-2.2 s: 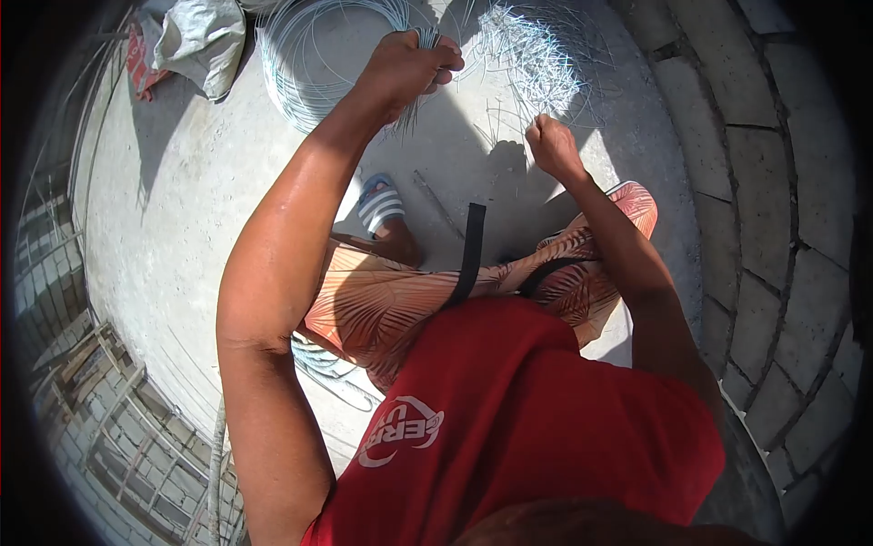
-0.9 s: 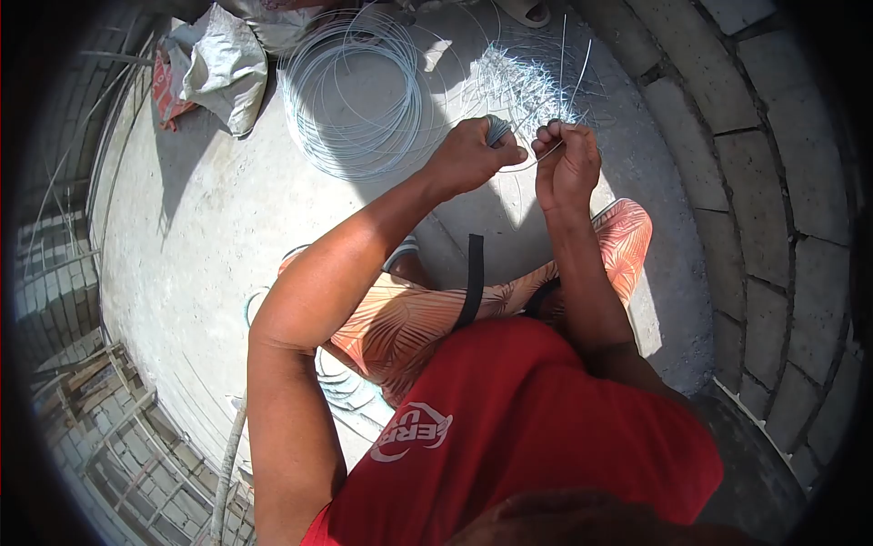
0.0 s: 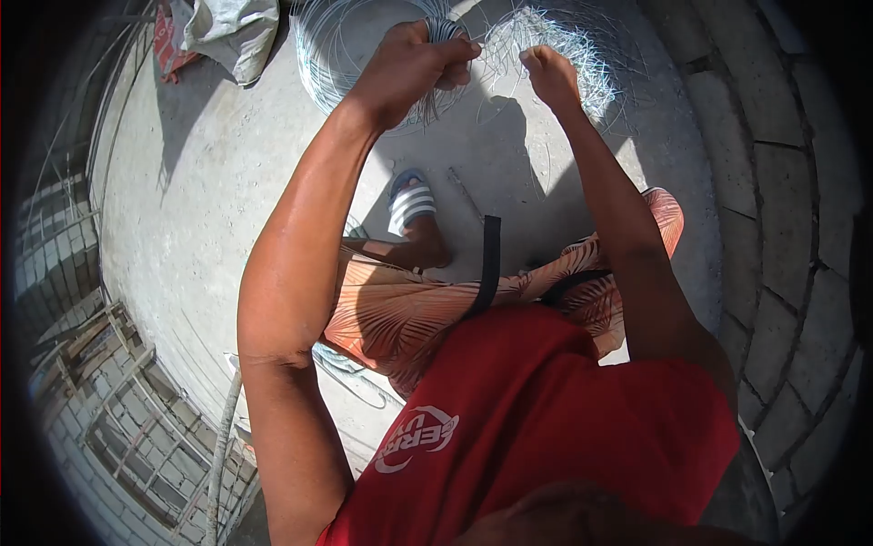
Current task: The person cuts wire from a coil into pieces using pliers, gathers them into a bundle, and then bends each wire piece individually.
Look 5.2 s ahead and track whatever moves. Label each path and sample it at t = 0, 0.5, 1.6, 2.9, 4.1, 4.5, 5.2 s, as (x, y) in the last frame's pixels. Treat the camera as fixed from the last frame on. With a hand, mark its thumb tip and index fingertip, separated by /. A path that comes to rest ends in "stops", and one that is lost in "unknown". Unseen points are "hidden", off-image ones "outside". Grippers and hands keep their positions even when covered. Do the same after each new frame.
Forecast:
bundle of bent wire pieces: (441, 44) (383, 58) (520, 23) (519, 49) (573, 85) (577, 90) (501, 86)
short wire piece: hidden hidden (557, 102) (632, 71) (589, 121) (595, 110) hidden
left hand: (476, 44)/(468, 60) (417, 59)/(417, 84) (550, 42)/(530, 64) (560, 64)/(553, 68) (590, 119)/(570, 106) (620, 119)/(592, 110) (512, 93)/(509, 107)
right hand: (518, 58)/(528, 54) (502, 74)/(505, 74) (551, 115)/(553, 129) (651, 43)/(659, 39) (579, 127)/(590, 99) (600, 111)/(603, 100) (523, 140)/(528, 105)

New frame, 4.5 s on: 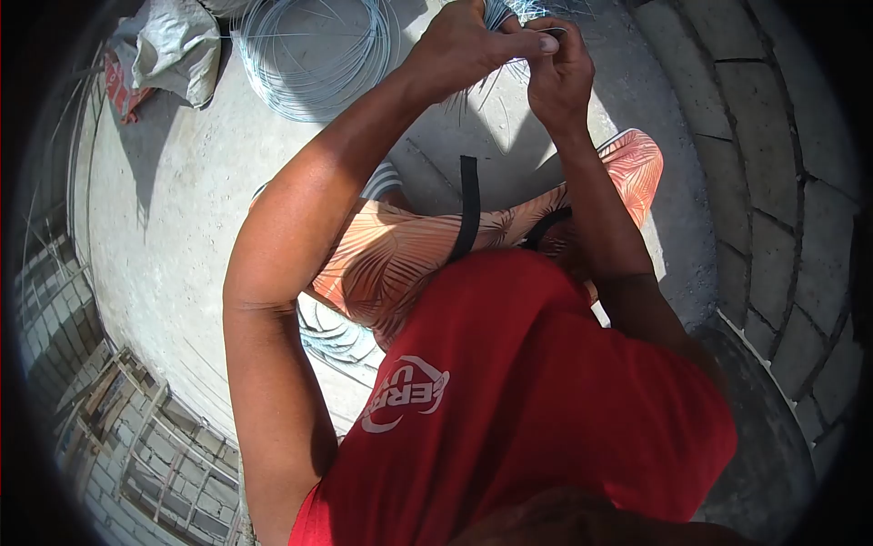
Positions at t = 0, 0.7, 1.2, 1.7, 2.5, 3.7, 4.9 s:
bundle of bent wire pieces: (496, 19) (430, 36) (323, 13) (337, 42) (372, 53) (434, 38) (474, 8)
short wire piece: hidden hidden (504, 118) (502, 121) (539, 65) hidden hidden
left hand: (543, 33)/(518, 35) (440, 39)/(442, 54) outside (288, 8)/outside (365, 26)/(388, 30) (446, 17)/(454, 23) (510, 12)/(495, 5)
right hand: (530, 37)/(531, 28) (467, 85)/(467, 54) (508, 147)/(508, 147) (500, 148)/(500, 150) (540, 72)/(550, 75) outside (560, 26)/(551, 28)

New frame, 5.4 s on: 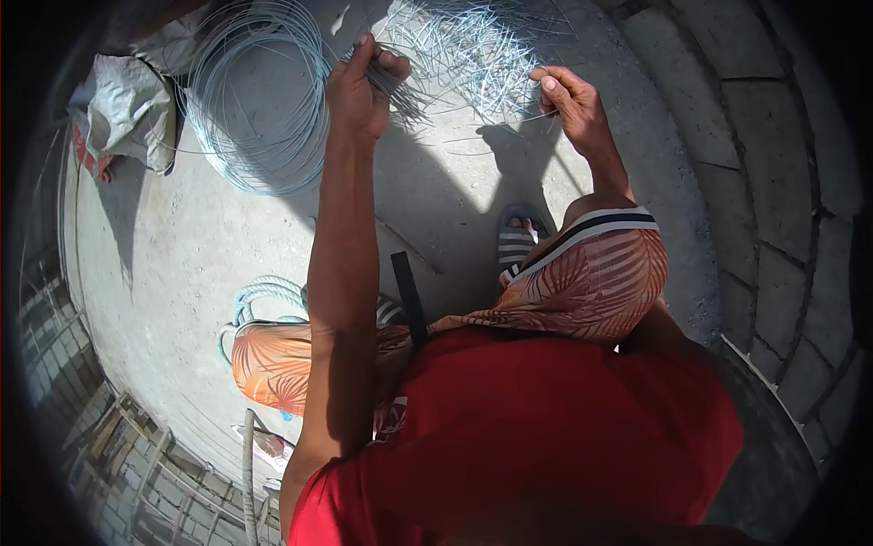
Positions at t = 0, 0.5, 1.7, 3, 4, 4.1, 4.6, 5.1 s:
bundle of bent wire pieces: (383, 79) (406, 94) (358, 95) (335, 96) (405, 87) (398, 87) (408, 91) (374, 91)
left hand: (374, 39)/(386, 43) (396, 57)/(405, 60) (376, 83)/(378, 80) (307, 59)/(315, 70) (417, 68)/(420, 71) (388, 53)/(399, 61) (373, 61)/(395, 63) (340, 62)/(359, 64)
right hand: (546, 79)/(530, 77) (531, 102)/(530, 95) (520, 68)/(510, 61) (551, 13)/(537, 14) (556, 54)/(542, 46) (511, 78)/(509, 69) (435, 128)/(436, 96) (527, 85)/(513, 85)

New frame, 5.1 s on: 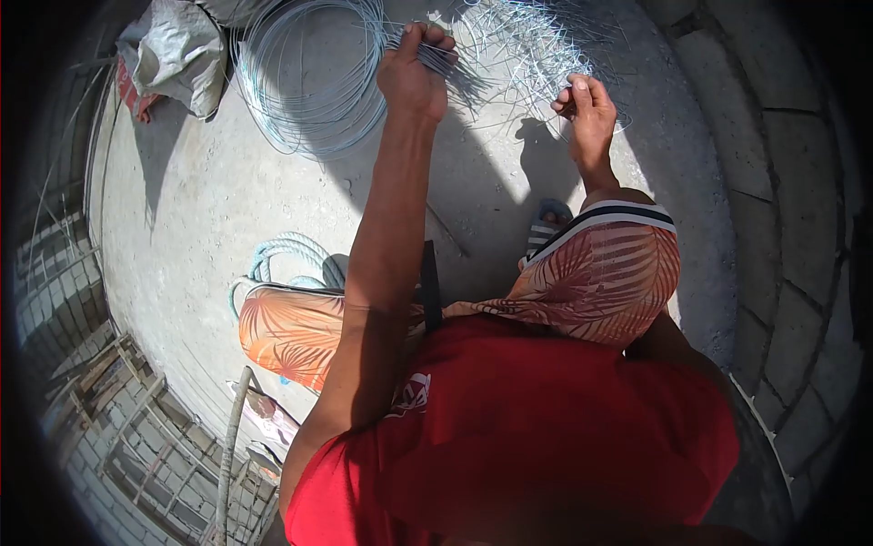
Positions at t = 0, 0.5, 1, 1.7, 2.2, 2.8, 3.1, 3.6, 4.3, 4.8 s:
bundle of bent wire pieces: (434, 57) (446, 51) (456, 78) (554, 90) (554, 123) (557, 127) (489, 83) (432, 73) (421, 56) (446, 71)
short wire piece: hidden hidden hidden hidden hidden hidden hidden (617, 73) (589, 81) (510, 88)
left hand: (406, 25)/(423, 30) (485, 58)/(481, 61) (442, 41)/(455, 50) (573, 112)/(564, 106) (553, 98)/(559, 108) (589, 172)/(583, 143) (512, 82)/(506, 99) (417, 39)/(426, 49) (410, 26)/(425, 27) (469, 74)/(465, 79)
right hand: (580, 79)/(566, 79) (590, 91)/(590, 84) (551, 78)/(549, 58) (583, 92)/(577, 80) (650, 162)/(659, 156) (594, 136)/(589, 153) (560, 80)/(574, 101) (616, 84)/(610, 89) (590, 66)/(597, 70) (507, 73)/(519, 79)

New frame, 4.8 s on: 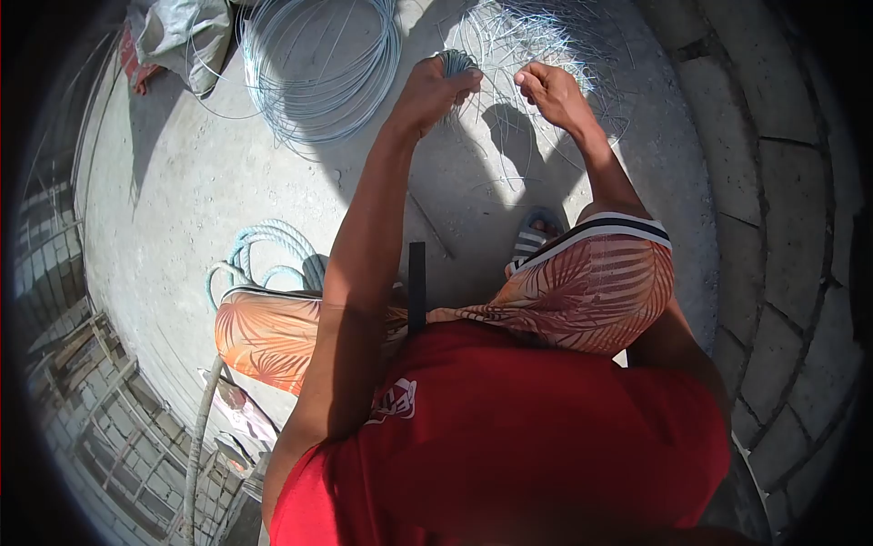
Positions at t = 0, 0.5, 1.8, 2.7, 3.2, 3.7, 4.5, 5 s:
bundle of bent wire pieces: (456, 68) (424, 80) (465, 67) (422, 68) (411, 88) (418, 105) (409, 46) (516, 88)
left hand: (479, 74)/(473, 79) (431, 54)/(438, 59) (463, 33)/(474, 46) (432, 46)/(435, 53) (425, 66)/(427, 76) (426, 66)/(425, 83) (426, 31)/(427, 33) (520, 119)/(510, 100)
right hand: (515, 78)/(525, 85) (544, 82)/(552, 88) (511, 92)/(513, 91) (541, 72)/(541, 70) (504, 104)/(514, 108) (522, 103)/(526, 104) (555, 93)/(556, 90) (550, 96)/(563, 86)

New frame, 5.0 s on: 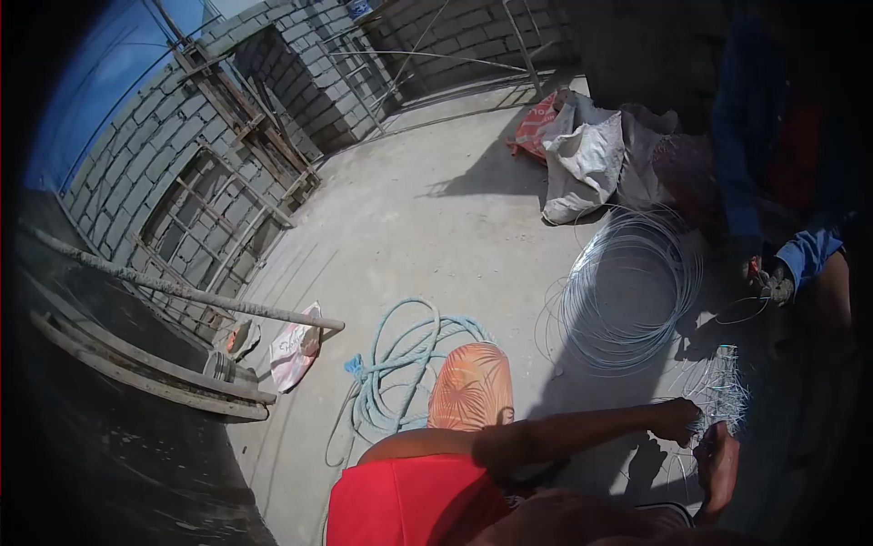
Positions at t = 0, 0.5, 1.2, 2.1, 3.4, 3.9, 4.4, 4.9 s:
bundle of bent wire pieces: (693, 426) (704, 421) (678, 431) (675, 402) (693, 398) (697, 427) (687, 400) (677, 400)
left hand: (678, 444)/(684, 431) (699, 450)/(700, 432) (694, 424)/(692, 431) (688, 385)/(685, 394) (711, 390)/(697, 405) (700, 446)/(696, 441) (696, 381)/(698, 389) (692, 384)/(690, 393)
right hand: (704, 442)/(714, 441) (734, 428)/(738, 416) (631, 491)/(636, 484) (675, 461)/(681, 464) (704, 467)/(700, 471) (708, 450)/(702, 451) (709, 492)/(719, 489) (706, 476)/(710, 476)

